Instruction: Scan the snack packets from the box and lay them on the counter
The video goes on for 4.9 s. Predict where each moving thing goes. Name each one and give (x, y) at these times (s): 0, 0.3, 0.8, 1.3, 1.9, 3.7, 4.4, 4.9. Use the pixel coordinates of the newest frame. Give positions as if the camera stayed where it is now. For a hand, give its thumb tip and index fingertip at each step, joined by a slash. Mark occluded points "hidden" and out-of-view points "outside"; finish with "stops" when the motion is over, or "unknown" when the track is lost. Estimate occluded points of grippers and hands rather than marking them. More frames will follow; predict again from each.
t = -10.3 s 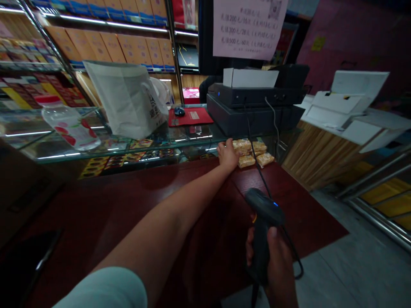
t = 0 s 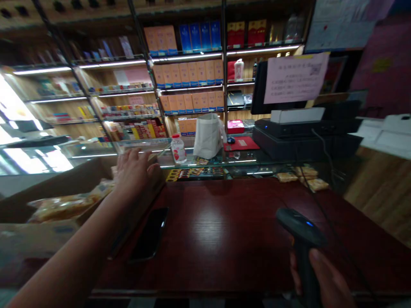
black barcode scanner: hidden (310, 221) (307, 218) (309, 220) (285, 229) (301, 233) (309, 227) (315, 222)
yellow snack packet: (286, 177) (286, 177) (286, 172) (257, 183) (225, 193) hidden hidden hidden
yellow snack packet: (317, 184) (317, 184) (317, 184) (317, 184) (317, 184) (317, 184) (317, 184) (296, 183)
left hand: (157, 165)/(154, 156) (245, 187)/(248, 181) (285, 177)/(280, 172) (258, 186)/(249, 181) (221, 194)/(217, 187) (161, 178)/(154, 168) (316, 189)/(309, 175) (298, 189)/(290, 179)

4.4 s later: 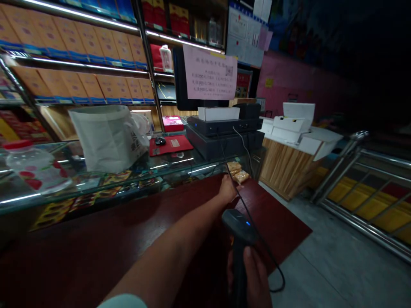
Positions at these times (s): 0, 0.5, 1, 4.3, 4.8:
black barcode scanner: (237, 243) (242, 233) (232, 243) hidden (240, 236)
yellow snack packet: (241, 177) (228, 186) (168, 226) hidden hidden
yellow snack packet: (234, 167) (234, 167) (234, 167) hidden (198, 198)
left hand: (243, 188)/(237, 175) (230, 192)/(222, 184) (162, 234)/(156, 217) unknown

